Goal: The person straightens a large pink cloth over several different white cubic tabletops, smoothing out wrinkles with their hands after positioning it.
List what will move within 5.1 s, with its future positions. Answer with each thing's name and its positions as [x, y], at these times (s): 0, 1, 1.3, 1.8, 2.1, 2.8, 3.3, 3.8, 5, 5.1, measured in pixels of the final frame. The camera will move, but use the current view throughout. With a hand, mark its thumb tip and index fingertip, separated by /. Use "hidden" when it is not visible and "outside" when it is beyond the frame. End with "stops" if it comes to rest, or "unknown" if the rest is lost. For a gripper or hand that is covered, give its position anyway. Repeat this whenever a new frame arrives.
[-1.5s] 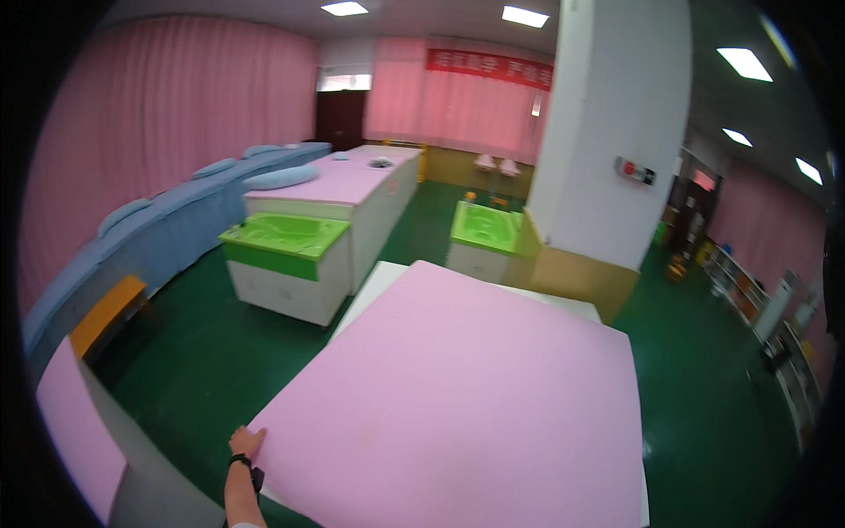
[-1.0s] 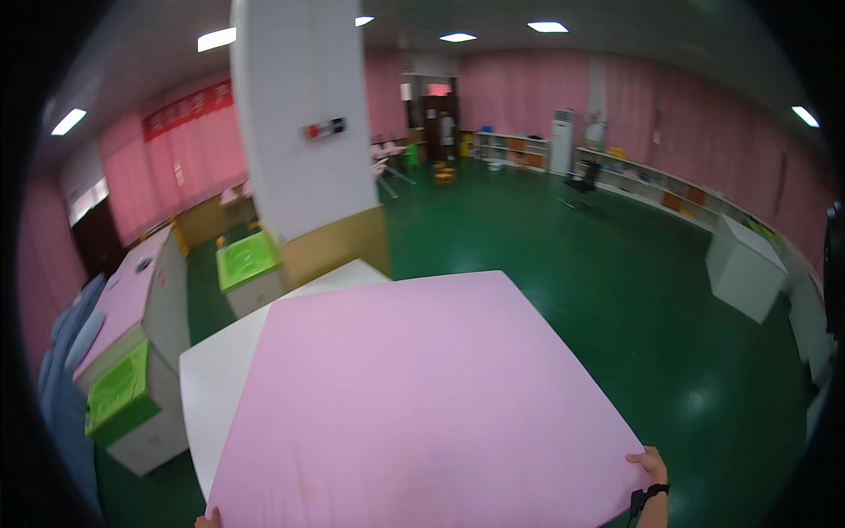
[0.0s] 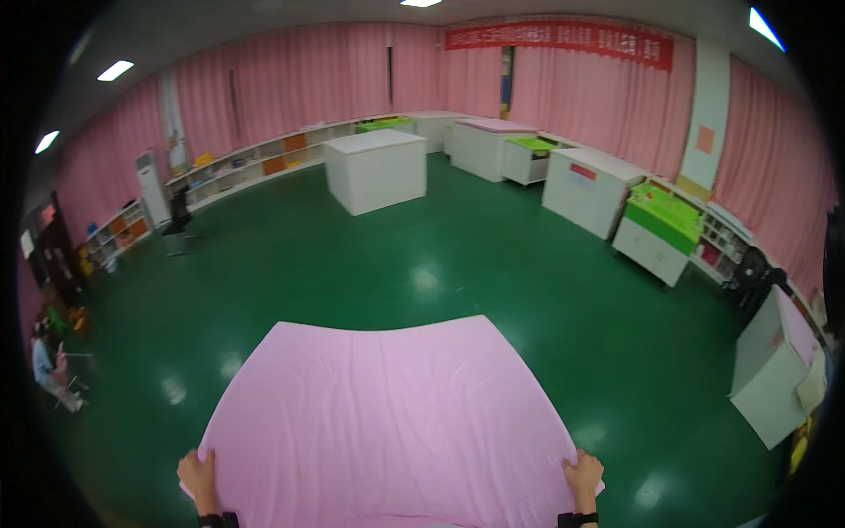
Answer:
pink cloth-covered mat: [393, 422] [455, 198] [449, 170] [446, 137] [441, 128] [448, 116] [450, 111] [459, 105] [477, 103] [478, 105]
left hand: [211, 458]/[199, 466] [338, 254]/[330, 261] [363, 217]/[358, 222] [383, 178]/[382, 180] [387, 161]/[387, 163] [408, 137]/[408, 137] [416, 128]/[416, 130] [430, 117]/[430, 119] [453, 107]/[451, 109] [455, 107]/[452, 109]
right hand: [568, 462]/[581, 461] [556, 300]/[565, 303] [535, 246]/[540, 245] [502, 189]/[506, 192] [491, 174]/[493, 177] [479, 153]/[478, 154] [477, 139]/[477, 140] [484, 129]/[484, 130] [502, 122]/[502, 123] [506, 124]/[507, 125]

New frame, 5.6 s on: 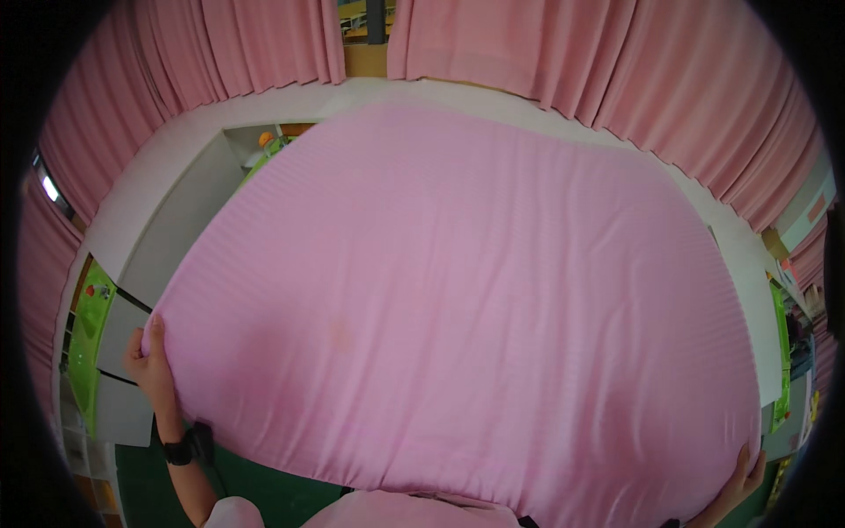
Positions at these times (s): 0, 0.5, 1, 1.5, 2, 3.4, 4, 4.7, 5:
pink cloth-covered mat: [456, 304] [420, 258] [529, 279] [619, 324] hidden hidden hidden hidden hidden
left hand: [153, 322]/[158, 337] [209, 329]/[200, 332] [276, 288]/[271, 287] [673, 371]/[665, 373] [706, 447]/[700, 446] [721, 455]/[721, 450] [726, 466]/[724, 462] [758, 486]/[757, 484] [753, 489]/[751, 486]
right hand: [747, 441]/[749, 440] [656, 405]/[660, 405] [624, 434]/[634, 427] [648, 521]/[653, 516] outside outside outside outside unknown

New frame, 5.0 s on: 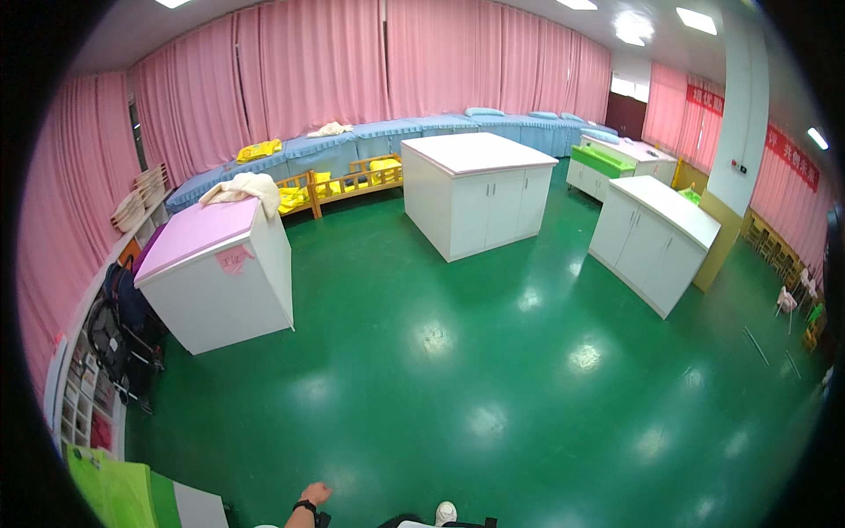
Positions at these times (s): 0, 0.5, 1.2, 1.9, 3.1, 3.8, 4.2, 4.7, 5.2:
pink cloth-covered mat: [477, 152] [477, 152] [477, 152] [477, 152] [471, 146] [485, 155] [498, 166] [497, 176] [492, 206]
left hand: [329, 497]/[324, 497] [333, 448]/[329, 452] [413, 243]/[406, 248] [442, 181]/[435, 188] [432, 178]/[430, 190] [445, 187]/[443, 200] [467, 202]/[469, 216] [524, 242]/[534, 258] [578, 268]/[589, 275]
right hand: [545, 527]/[547, 526] [545, 421]/[548, 423] [562, 328]/[566, 333] [546, 183]/[553, 182] [548, 171]/[549, 172] [545, 154]/[552, 160] [529, 144]/[535, 148] [486, 144]/[490, 146] [406, 193]/[405, 193]

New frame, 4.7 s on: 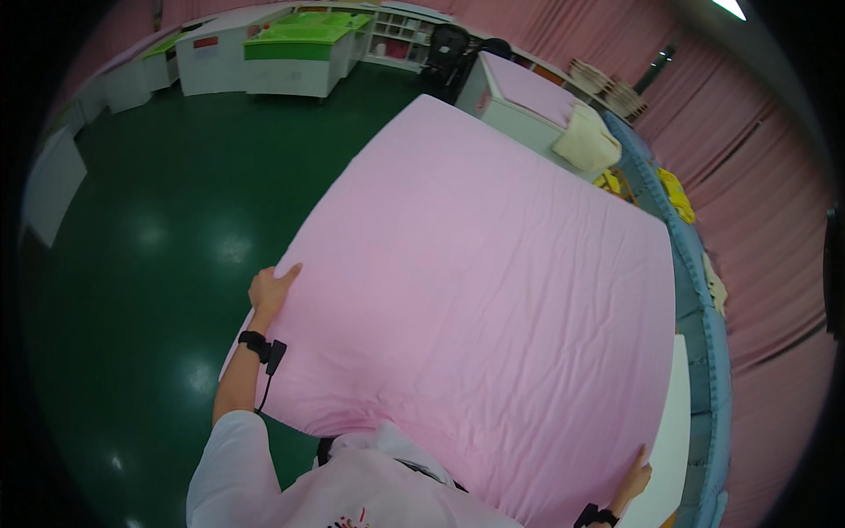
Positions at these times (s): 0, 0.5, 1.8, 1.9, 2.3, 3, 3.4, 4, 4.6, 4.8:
pink cloth-covered mat: [469, 310] [337, 195] [217, 76] [206, 74] [193, 73] [171, 64] [156, 67] [138, 59] [125, 53] [127, 52]
left hand: [295, 268]/[273, 280] [191, 264]/[181, 290] [145, 146]/[140, 161] [143, 148]/[138, 162] [141, 127]/[136, 138] [128, 109]/[124, 116] [121, 104]/[118, 110] [104, 94]/[104, 96] [91, 82]/[90, 84] [94, 77]/[93, 79]
right hand: [647, 441]/[642, 460] [521, 208]/[535, 224] [311, 57]/[321, 61] [301, 57]/[312, 60] [268, 42]/[276, 43] [226, 40]/[232, 40] [203, 36]/[209, 35] [182, 30]/[186, 32] [167, 21]/[169, 24] [167, 25]/[168, 27]

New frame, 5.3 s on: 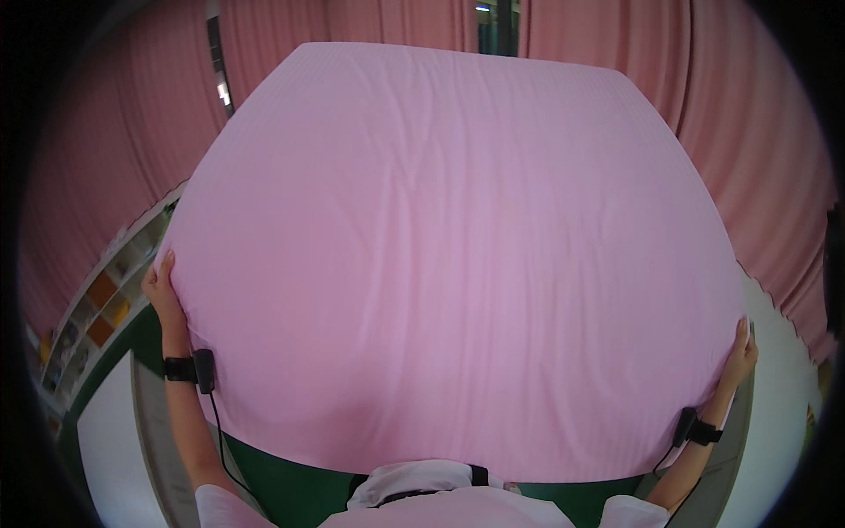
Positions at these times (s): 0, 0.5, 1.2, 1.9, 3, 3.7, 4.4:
pink cloth-covered mat: [456, 257] [475, 212] [501, 264] [501, 264] hidden hidden hidden
left hand: [168, 250]/[175, 250] [304, 151]/[304, 156] [406, 196]/[406, 198] outside outside unknown
right hand: [747, 317]/[737, 324] [666, 322]/[659, 349] [589, 403]/[602, 398] outside unknown

